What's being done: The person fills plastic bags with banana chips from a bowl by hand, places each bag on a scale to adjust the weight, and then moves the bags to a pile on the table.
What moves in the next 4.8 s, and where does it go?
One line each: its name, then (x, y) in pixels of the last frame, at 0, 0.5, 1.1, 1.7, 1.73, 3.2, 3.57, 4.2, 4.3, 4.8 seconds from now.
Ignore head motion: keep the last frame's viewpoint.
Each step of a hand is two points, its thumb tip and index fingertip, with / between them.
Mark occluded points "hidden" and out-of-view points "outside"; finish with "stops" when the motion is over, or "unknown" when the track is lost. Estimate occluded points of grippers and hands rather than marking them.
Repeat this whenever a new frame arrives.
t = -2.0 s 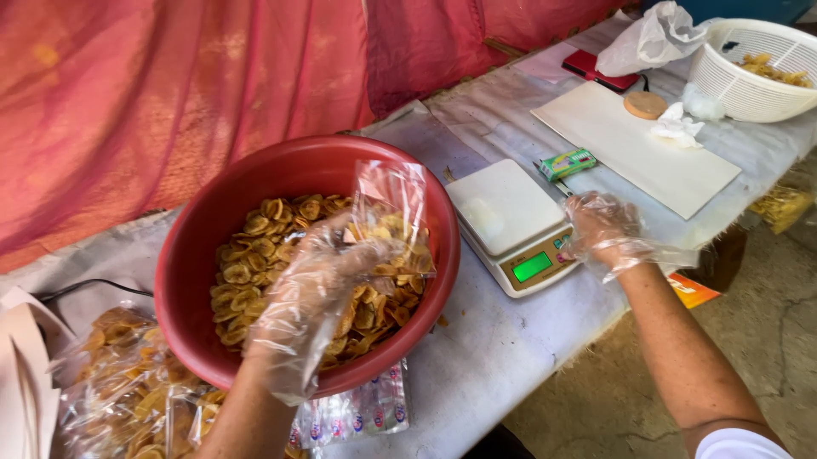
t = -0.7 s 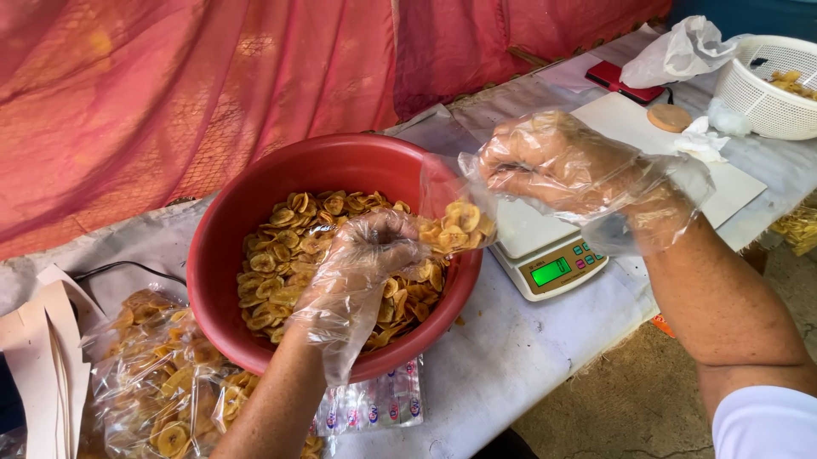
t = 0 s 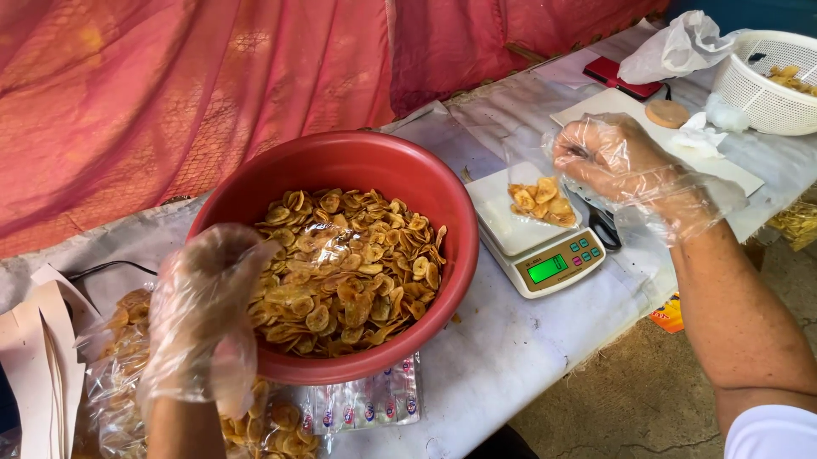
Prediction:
clear plastic bag of banana chips: (539, 195) (528, 189) (520, 215) (523, 215) (523, 215) (143, 247) hidden hidden hidden hidden
second clear plastic bag for banana chips: (327, 245) (327, 245) (327, 245) (327, 245) (327, 245) (327, 245) (327, 245) (327, 245) (323, 260) (289, 196)
left hand: (274, 251)/(265, 249) (257, 276)/(253, 273) (258, 280)/(244, 279) (262, 279)/(247, 276) (262, 279)/(247, 276) (70, 243)/(93, 257) (159, 277)/(163, 273) (162, 273)/(150, 272) (188, 242)/(186, 234) (276, 216)/(289, 211)
right hand: (562, 164)/(565, 156) (553, 158)/(556, 152) (562, 190)/(565, 187) (616, 173)/(625, 158) (612, 176)/(620, 162) (277, 248)/(244, 215) (399, 229)/(379, 213) (348, 233)/(353, 228) (338, 214)/(342, 212) (360, 167)/(359, 169)

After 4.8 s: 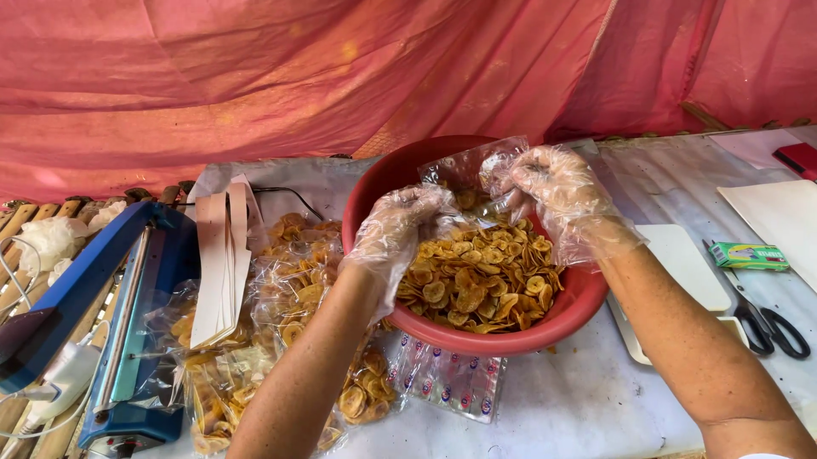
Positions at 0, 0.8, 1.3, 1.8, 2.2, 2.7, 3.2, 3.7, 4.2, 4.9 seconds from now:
second clear plastic bag for banana chips: (470, 179) (469, 226) (471, 221) (454, 233) (441, 216) (451, 229) (459, 234) (455, 229) (450, 223) (440, 218)
left hand: (438, 193)/(446, 193) (472, 225)/(463, 222) (453, 224)/(460, 214) (456, 213)/(441, 215) (434, 200)/(429, 207) (446, 213)/(446, 220) (456, 225)/(451, 222) (444, 209)/(446, 210) (440, 208)/(443, 206) (428, 201)/(428, 205)
right hand: (516, 171)/(513, 173) (474, 215)/(478, 211) (493, 205)/(492, 198) (461, 309)/(447, 271) (476, 309)/(459, 295) (469, 206)/(458, 194) (474, 220)/(466, 210) (456, 224)/(443, 195) (467, 210)/(468, 209) (495, 280)/(461, 274)

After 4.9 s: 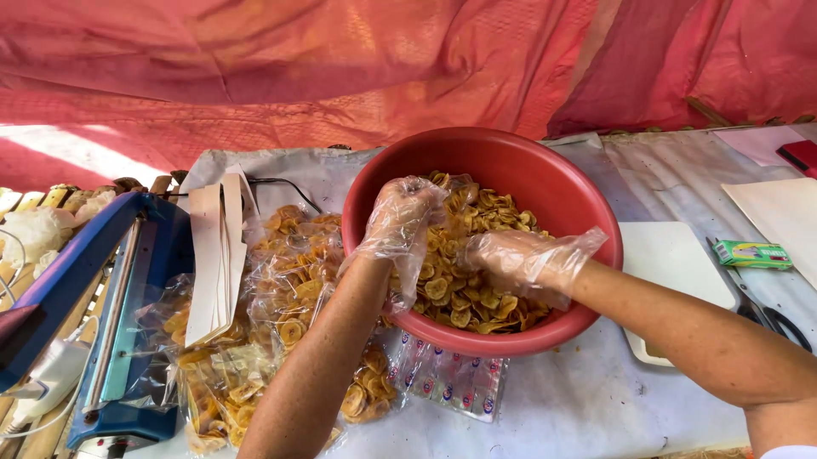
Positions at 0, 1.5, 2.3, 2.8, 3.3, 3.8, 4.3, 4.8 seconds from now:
second clear plastic bag for banana chips: (452, 210) (473, 225) (456, 226) (466, 226) (586, 215) (486, 254) (459, 242) (466, 246)
left hand: (437, 193)/(437, 196) (465, 205)/(467, 206) (446, 190)/(446, 193) (451, 198)/(456, 201) (448, 185)/(458, 181) (464, 274)/(489, 233) (475, 227)/(459, 203) (485, 252)/(442, 236)
right hand: (502, 275)/(467, 268) (478, 201)/(476, 183) (488, 193)/(490, 191) (487, 202)/(480, 204) (617, 181)/(603, 186) (496, 222)/(472, 218) (493, 315)/(523, 297) (483, 228)/(497, 243)

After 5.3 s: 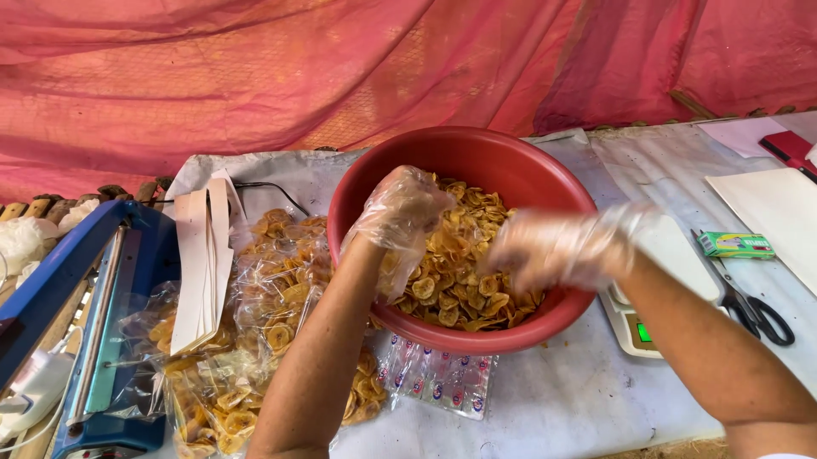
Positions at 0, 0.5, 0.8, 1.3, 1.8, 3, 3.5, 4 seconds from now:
second clear plastic bag for banana chips: (447, 229) (450, 230) (457, 232) (460, 232) (455, 231) (455, 232) (686, 227) (662, 248)
left hand: (448, 202)/(437, 209) (453, 196)/(442, 216) (458, 205)/(450, 211) (446, 210)/(445, 217) (449, 204)/(441, 217) (430, 191)/(428, 197) (460, 200)/(451, 205) (462, 204)/(444, 213)
right hand: (520, 290)/(483, 277) (505, 282)/(485, 275) (502, 193)/(493, 194) (484, 194)/(480, 197) (464, 190)/(479, 193) (477, 230)/(478, 228) (706, 214)/(719, 213) (699, 259)/(716, 257)

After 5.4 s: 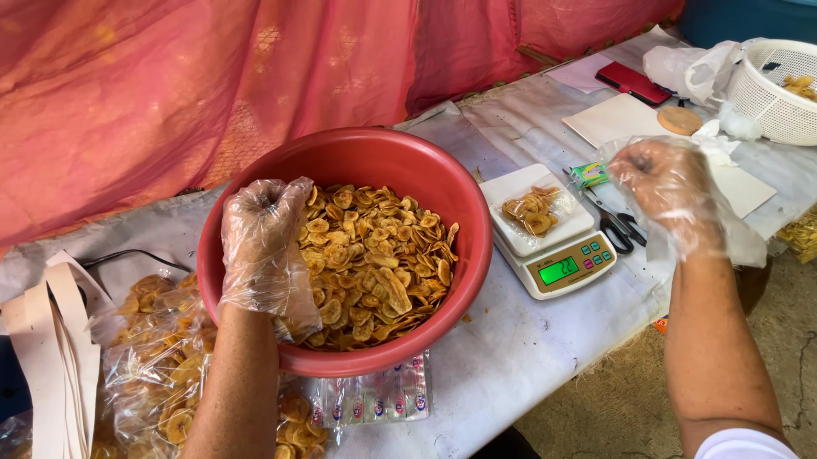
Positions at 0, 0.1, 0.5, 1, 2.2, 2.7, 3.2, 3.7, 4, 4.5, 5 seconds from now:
second clear plastic bag for banana chips: (535, 209) (535, 209) (526, 203) (342, 210) (331, 195) (333, 196) (339, 196) (326, 204) (412, 187) (533, 209) (543, 208)
left hand: (305, 186)/(299, 207) (308, 186)/(302, 209) (320, 200)/(311, 206) (357, 246)/(365, 188) (354, 238)/(342, 191) (353, 238)/(343, 189) (352, 238)/(345, 189) (358, 242)/(353, 191) (350, 242)/(345, 200) (356, 233)/(348, 215) (356, 234)/(346, 218)
right hand: (613, 170)/(616, 164) (590, 186)/(593, 181) (552, 178)/(554, 168) (349, 188)/(356, 179) (400, 181)/(396, 183) (400, 214)/(387, 205) (374, 142)/(374, 137) (373, 218)/(338, 193) (442, 165)/(445, 162) (566, 191)/(581, 191) (618, 177)/(639, 147)

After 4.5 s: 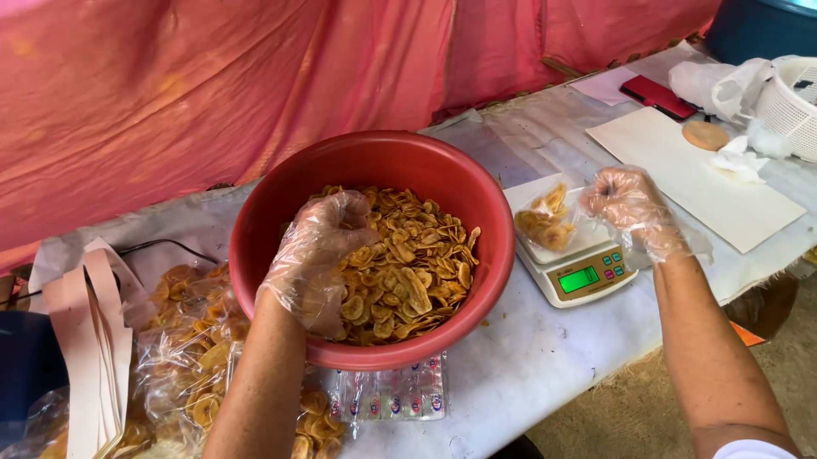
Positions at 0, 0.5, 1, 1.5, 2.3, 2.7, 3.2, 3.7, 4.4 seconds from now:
second clear plastic bag for banana chips: (549, 221) (559, 220) (559, 220) (559, 226) (183, 365) (9, 300) (76, 283) (131, 269) (131, 269)
left hand: (372, 240)/(364, 222) (372, 241)/(363, 225) (369, 242)/(362, 225) (371, 236)/(363, 217) (174, 345)/(170, 340) outside (115, 228)/(114, 231) (263, 361)/(277, 360) (344, 375)/(351, 379)
right hand: (583, 204)/(598, 204) (638, 192)/(661, 161) (668, 183)/(686, 170) (582, 215)/(580, 203) (202, 361)/(149, 351) (345, 241)/(318, 202) (415, 250)/(399, 226) (435, 394)/(407, 373) (422, 405)/(409, 387)

